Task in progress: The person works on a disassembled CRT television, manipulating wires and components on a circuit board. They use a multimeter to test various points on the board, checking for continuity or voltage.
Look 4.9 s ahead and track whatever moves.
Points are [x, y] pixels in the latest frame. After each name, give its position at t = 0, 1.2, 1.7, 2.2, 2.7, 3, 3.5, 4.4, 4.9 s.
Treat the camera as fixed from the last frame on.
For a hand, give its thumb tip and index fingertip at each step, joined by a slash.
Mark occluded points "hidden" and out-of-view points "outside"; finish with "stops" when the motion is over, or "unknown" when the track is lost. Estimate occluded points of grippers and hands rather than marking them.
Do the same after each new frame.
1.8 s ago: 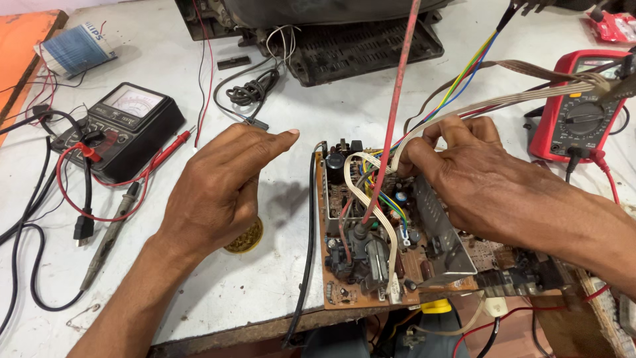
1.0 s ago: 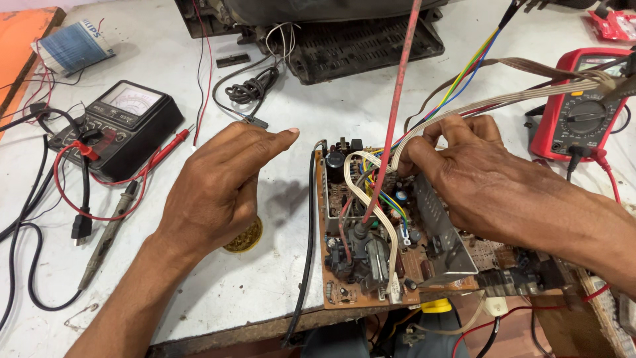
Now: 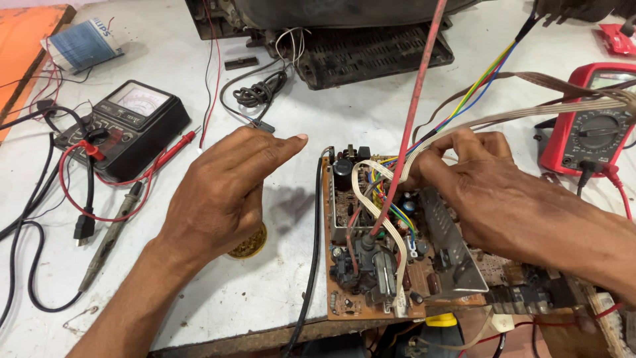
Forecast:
left hand: [251, 178]/[302, 135] [232, 165]/[268, 127] [233, 171]/[272, 131] [233, 164]/[270, 127] [227, 163]/[266, 131] [229, 163]/[259, 126] [219, 159]/[252, 129] [226, 152]/[261, 126] [215, 159]/[255, 123]
right hand: [486, 213]/[417, 170] [487, 184]/[446, 167] [500, 193]/[442, 151] [456, 175]/[428, 155] [444, 173]/[420, 135] [433, 160]/[417, 127] [449, 178]/[433, 147] [566, 198]/[553, 188] [430, 150]/[443, 140]

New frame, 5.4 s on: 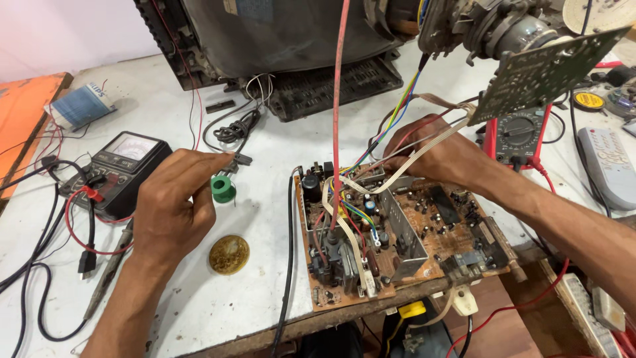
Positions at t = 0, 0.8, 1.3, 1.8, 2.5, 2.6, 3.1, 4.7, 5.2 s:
left hand: [199, 183]/[228, 156] [200, 180]/[230, 160] [221, 209]/[244, 189] [208, 203]/[230, 180] [216, 176]/[232, 137] [229, 187]/[228, 150] [323, 229]/[328, 209] unknown
right hand: [390, 164]/[392, 160] [392, 158]/[393, 157] [412, 189]/[425, 186] [395, 189]/[405, 183] [398, 130]/[402, 133] [396, 135]/[401, 134] [386, 160]/[389, 160] [395, 155]/[398, 158] [393, 156]/[394, 157]

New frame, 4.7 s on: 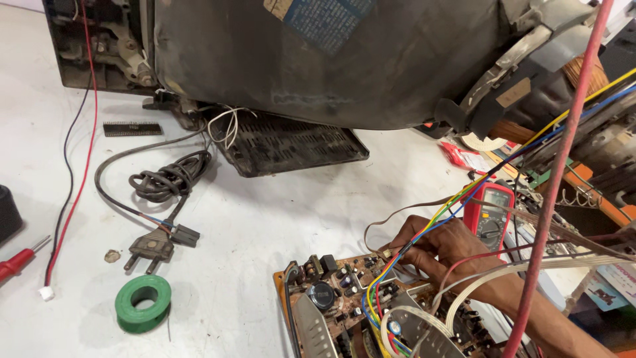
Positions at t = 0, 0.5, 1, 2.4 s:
right hand: [398, 253]/[391, 252] [400, 256]/[390, 251] [406, 318]/[409, 313] [362, 238]/[358, 229]

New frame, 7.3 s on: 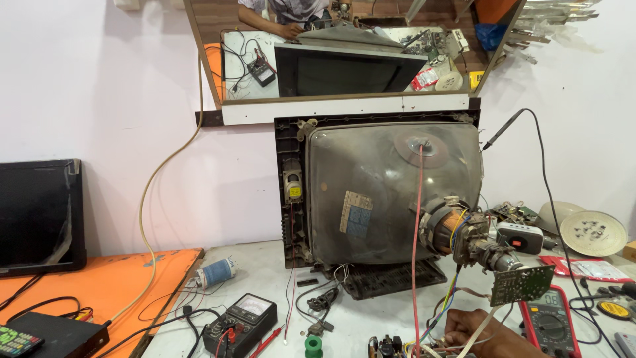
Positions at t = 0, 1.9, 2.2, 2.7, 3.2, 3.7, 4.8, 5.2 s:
right hand: [445, 338]/[458, 344] [449, 339]/[457, 338] [449, 337]/[457, 337] [447, 340]/[457, 340] [452, 315]/[445, 304] [445, 313]/[449, 313] [439, 317]/[439, 310] [438, 316]/[434, 311]

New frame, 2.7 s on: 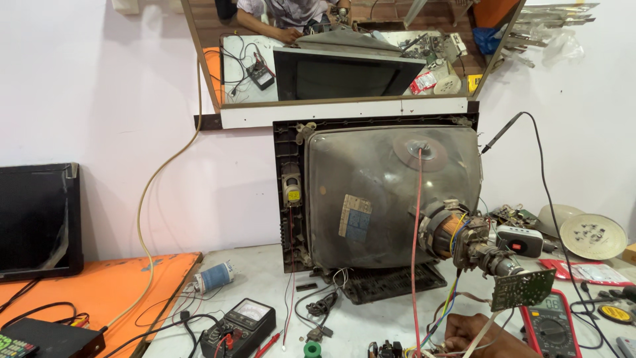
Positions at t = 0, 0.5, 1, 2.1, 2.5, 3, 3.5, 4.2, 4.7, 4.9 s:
right hand: [448, 343]/[458, 344] [453, 318]/[446, 307] [446, 316]/[450, 316] [440, 320]/[439, 313] [438, 318]/[434, 314] [473, 339]/[461, 332] [474, 337]/[461, 327] [443, 317]/[437, 309] [439, 313]/[443, 309] [436, 312]/[439, 309]

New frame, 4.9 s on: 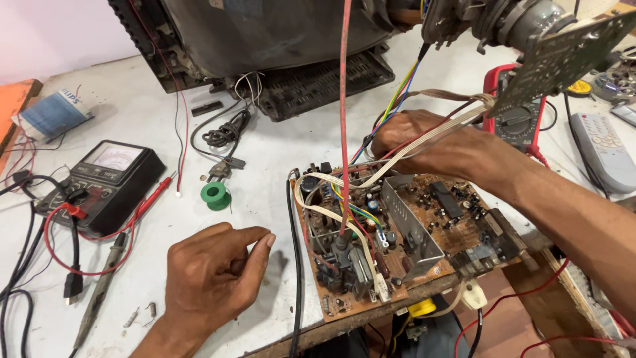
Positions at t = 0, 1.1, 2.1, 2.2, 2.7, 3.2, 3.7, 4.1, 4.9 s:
brown TV main circuit board: [402, 235] [402, 235] [431, 240] [438, 249] [429, 227] [427, 218] [430, 213] [450, 230] [449, 232]
left hand: [266, 240]/[266, 239] [425, 304]/[428, 269] [437, 229]/[415, 233] [453, 222]/[427, 228] [456, 156]/[416, 151] [258, 278]/[257, 266] [280, 274]/[276, 268] [289, 302]/[298, 281] [292, 311]/[317, 291]
right hand: [383, 163]/[387, 158] [518, 266]/[520, 225] [532, 281]/[559, 229] [551, 288]/[586, 233] [616, 229]/[605, 172] [599, 204]/[583, 154] [603, 201]/[583, 147] [616, 208]/[594, 152] [612, 219]/[588, 160]

